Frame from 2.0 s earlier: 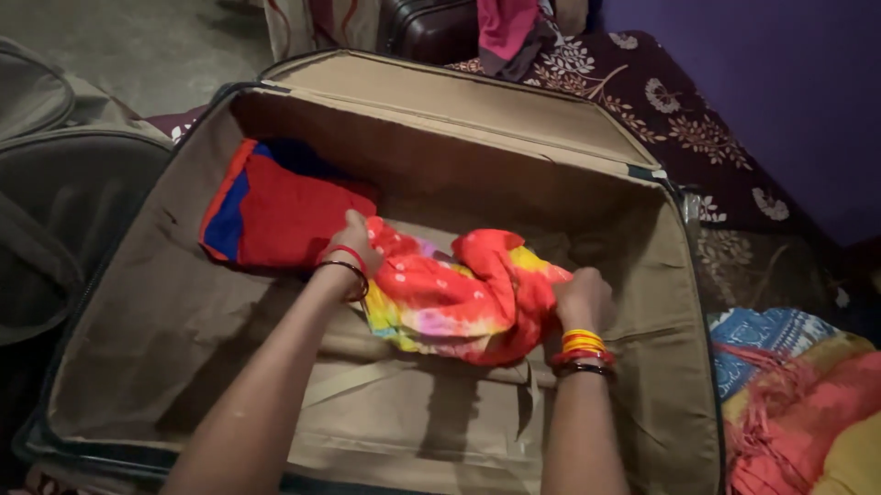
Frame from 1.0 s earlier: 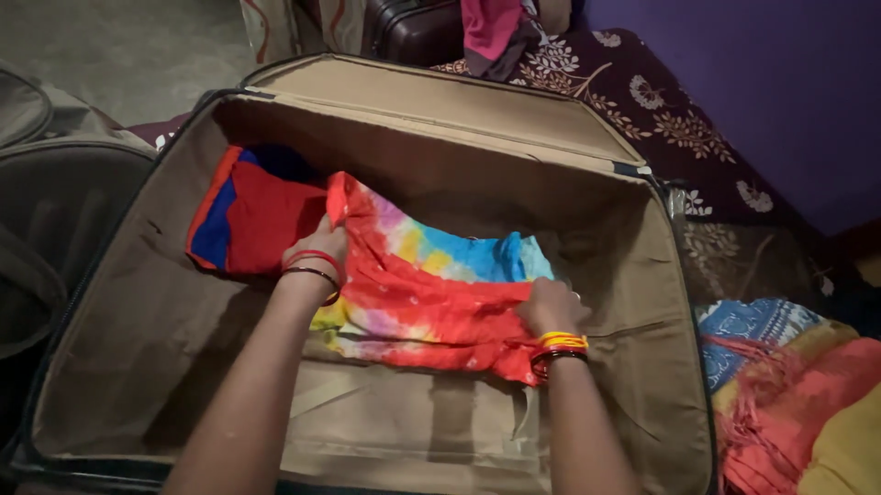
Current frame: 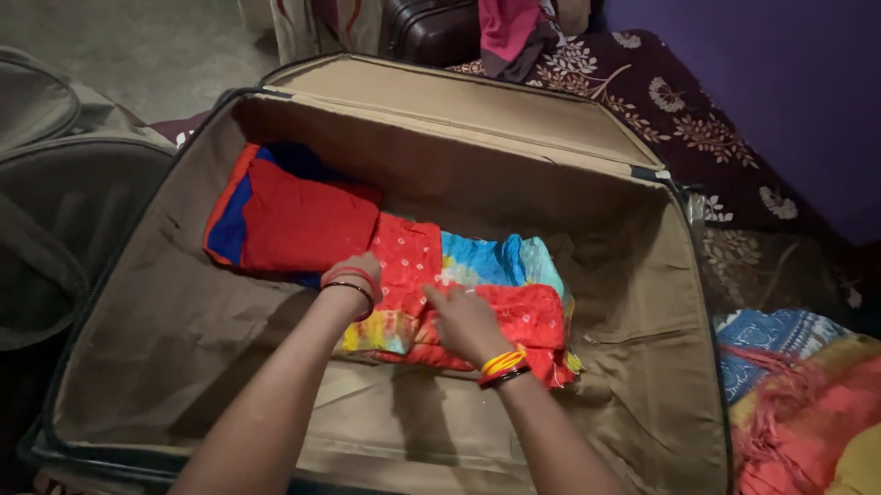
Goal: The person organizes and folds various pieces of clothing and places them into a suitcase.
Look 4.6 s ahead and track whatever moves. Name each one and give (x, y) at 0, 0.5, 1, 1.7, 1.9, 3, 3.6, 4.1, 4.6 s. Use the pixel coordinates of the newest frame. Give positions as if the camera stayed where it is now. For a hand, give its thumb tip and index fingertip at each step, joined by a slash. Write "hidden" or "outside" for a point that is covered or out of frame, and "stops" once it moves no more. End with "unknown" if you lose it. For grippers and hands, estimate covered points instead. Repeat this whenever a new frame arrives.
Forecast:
red multicolored tie-dye cloth: (454, 292) (452, 292) (455, 294) (467, 295) (470, 297) (491, 304) (489, 305) (482, 309) (477, 309)
left hand: (372, 287)/(367, 270) (361, 294)/(358, 286) (372, 274)/(362, 274) (385, 299)/(363, 273) (392, 295)/(374, 267) (426, 301)/(416, 274) (442, 303)/(434, 280) (421, 305)/(416, 301) (418, 308)/(417, 297)
right hand: (439, 322)/(428, 285) (411, 314)/(414, 299) (411, 325)/(404, 299) (442, 316)/(442, 287) (421, 312)/(429, 292) (504, 288)/(520, 272) (483, 305)/(483, 256) (480, 309)/(471, 264) (481, 315)/(481, 279)

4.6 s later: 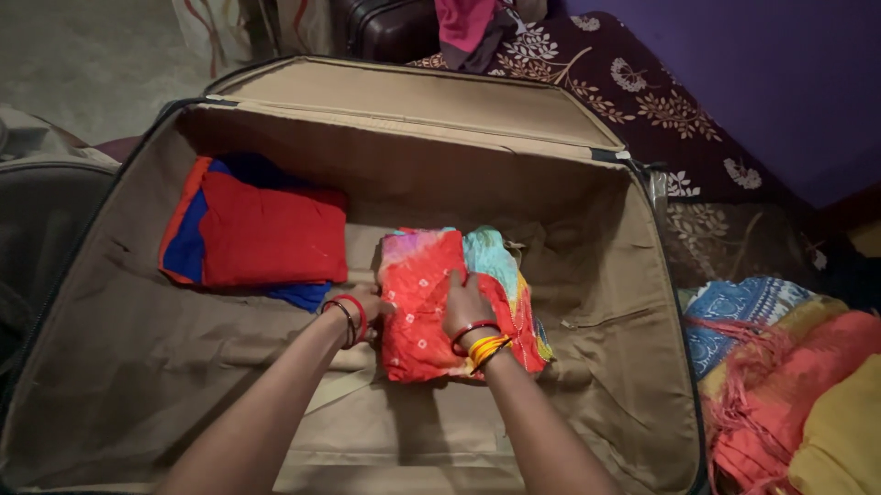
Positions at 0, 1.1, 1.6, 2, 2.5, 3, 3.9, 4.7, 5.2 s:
red multicolored tie-dye cloth: (454, 305) (447, 302) (419, 297) (429, 284) (434, 291) (431, 289) (479, 260) (497, 249) (505, 248)
left hand: (395, 309)/(394, 299) (423, 279)/(422, 281) (350, 238)/(413, 251) (406, 256)/(417, 245) (411, 270)/(432, 248) (415, 269)/(430, 258) (447, 273)/(421, 214) (455, 288)/(424, 225) (454, 284)/(441, 229)
right hand: (457, 312)/(454, 275) (454, 280)/(451, 277) (439, 275)/(427, 265) (450, 253)/(450, 247) (460, 243)/(442, 230) (451, 252)/(448, 230) (534, 226)/(519, 210) (548, 229)/(536, 218) (552, 240)/(544, 222)

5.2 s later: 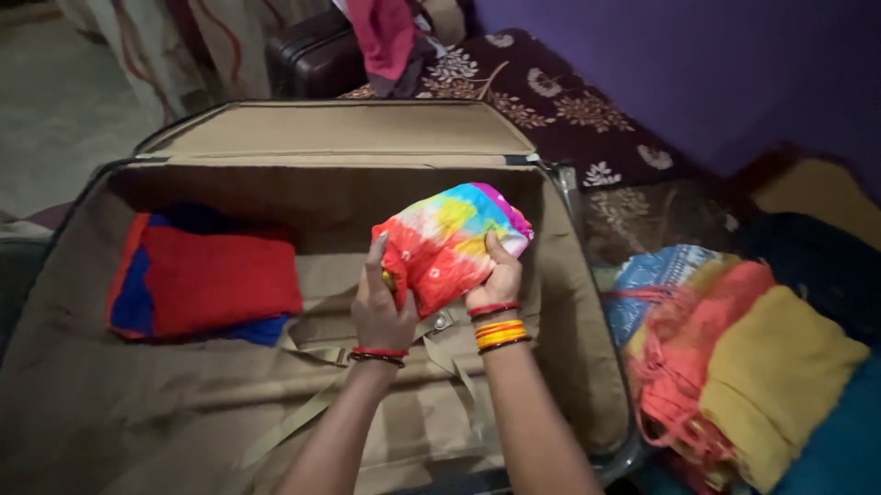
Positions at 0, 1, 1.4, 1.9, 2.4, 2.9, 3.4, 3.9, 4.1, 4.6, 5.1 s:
red multicolored tie-dye cloth: (447, 245) (491, 301) (571, 329) (776, 365) (791, 366) (791, 362) (775, 362) (753, 363) (741, 362) (750, 361) (752, 366)
left hand: (403, 284)/(380, 234) (428, 316)/(431, 273) (513, 371)/(519, 321) (722, 431)/(733, 361) (756, 431)/(749, 359) (759, 446)/(744, 359) (781, 420)/(818, 367) (764, 426)/(772, 385) (767, 430)/(769, 387) (747, 451)/(768, 398) (763, 460)/(779, 403)
right hand: (492, 232)/(483, 217) (515, 320)/(525, 285) (604, 344)/(615, 321) (819, 352)/(837, 332) (864, 333)/(838, 315) (864, 327)/(859, 315) (810, 334)/(853, 310) (741, 340)/(746, 328) (729, 331)/(732, 308) (752, 321)/(799, 292) (776, 385)/(823, 352)

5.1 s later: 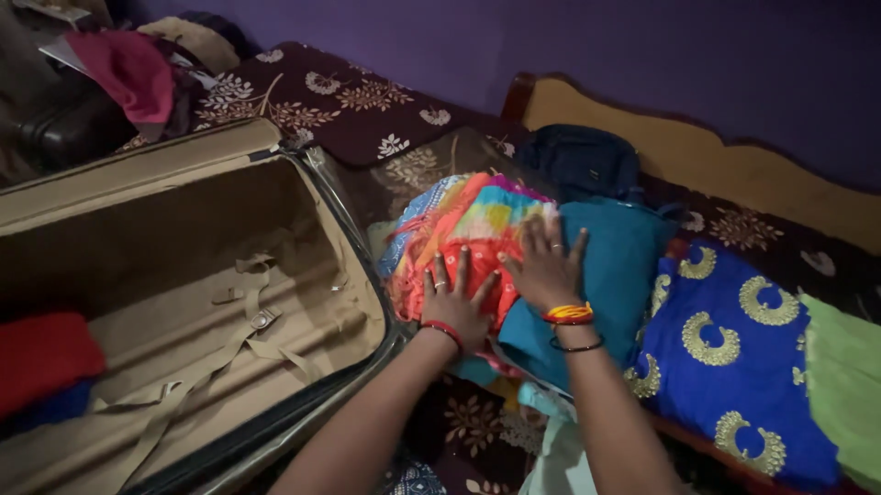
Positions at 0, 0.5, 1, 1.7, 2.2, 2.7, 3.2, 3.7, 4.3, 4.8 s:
left hand: (495, 316)/(497, 270) (510, 300)/(507, 240) (505, 307)/(511, 241) (484, 289)/(491, 273) (464, 307)/(474, 284) (378, 292)/(377, 249) (302, 281)/(285, 240) (299, 273)/(276, 226) (284, 275)/(268, 223) (282, 268)/(270, 221)
right hand: (503, 258)/(528, 220) (509, 257)/(530, 230) (512, 257)/(535, 219) (517, 253)/(535, 228) (522, 259)/(534, 232) (519, 271)/(516, 236) (474, 241)/(499, 222) (400, 230)/(418, 200) (301, 211)/(324, 183) (298, 218)/(317, 179)

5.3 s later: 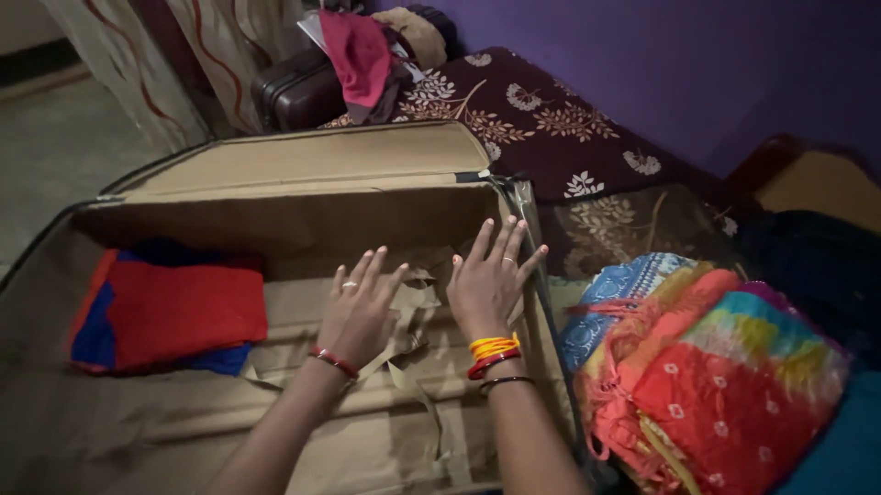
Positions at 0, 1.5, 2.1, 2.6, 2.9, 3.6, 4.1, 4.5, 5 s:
plain red garment: (184, 309) (184, 309) (184, 309) (184, 309) (184, 309) (184, 309) (170, 295) (176, 295) (156, 297)
left hand: (397, 315)/(403, 264) (195, 302)/(182, 246) (167, 290)/(138, 232) (151, 293)/(110, 242) (151, 298)/(114, 257) (128, 289)/(111, 279) (130, 293)/(132, 292) (145, 302)/(147, 302) (141, 270)/(145, 273)
right hand: (456, 257)/(494, 220) (314, 282)/(342, 240) (210, 284)/(242, 242) (165, 302)/(192, 257) (162, 315)/(180, 270) (168, 341)/(184, 301) (166, 343)/(183, 305) (167, 343)/(181, 307) (141, 338)/(177, 287)

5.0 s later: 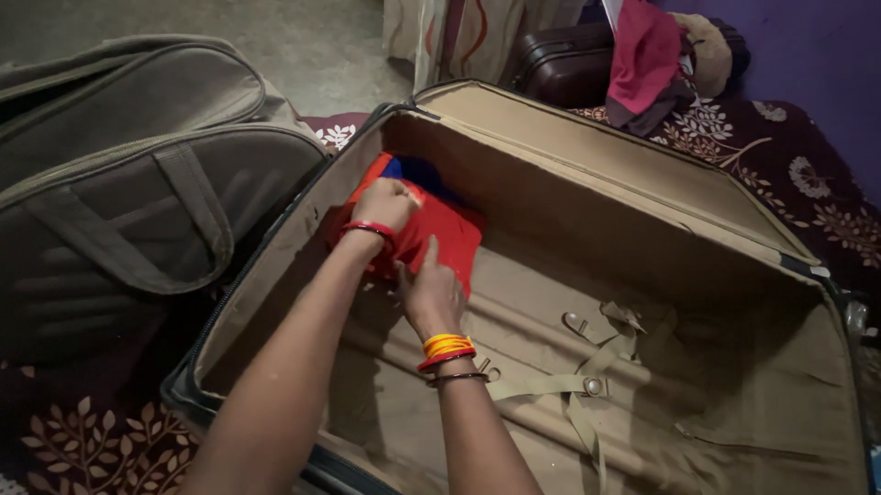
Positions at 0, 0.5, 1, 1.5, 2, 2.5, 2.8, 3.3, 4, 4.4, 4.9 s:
plain red garment: (420, 234) (427, 230) (455, 232) (502, 306) (509, 337) (518, 338) (516, 337) (510, 331) (508, 336) stops
left hand: (409, 201)/(409, 204) (434, 176)/(438, 178) (468, 194)/(443, 188) (457, 267)/(464, 265) (415, 288)/(403, 274) (446, 305)/(432, 255) (450, 307)/(432, 263) (391, 261)/(390, 241) (465, 301)/(439, 266) (475, 306)/(467, 296) (467, 322)/(469, 312)
right hand: (397, 265)/(437, 234) (447, 255)/(455, 244) (522, 220)/(527, 215) (651, 251)/(645, 252) (583, 331)/(598, 339) (533, 356)/(548, 352) (584, 336)/(585, 343) (676, 344)/(676, 358) (615, 362)/(632, 353) (574, 358)/(583, 337) (502, 360)/(490, 325)

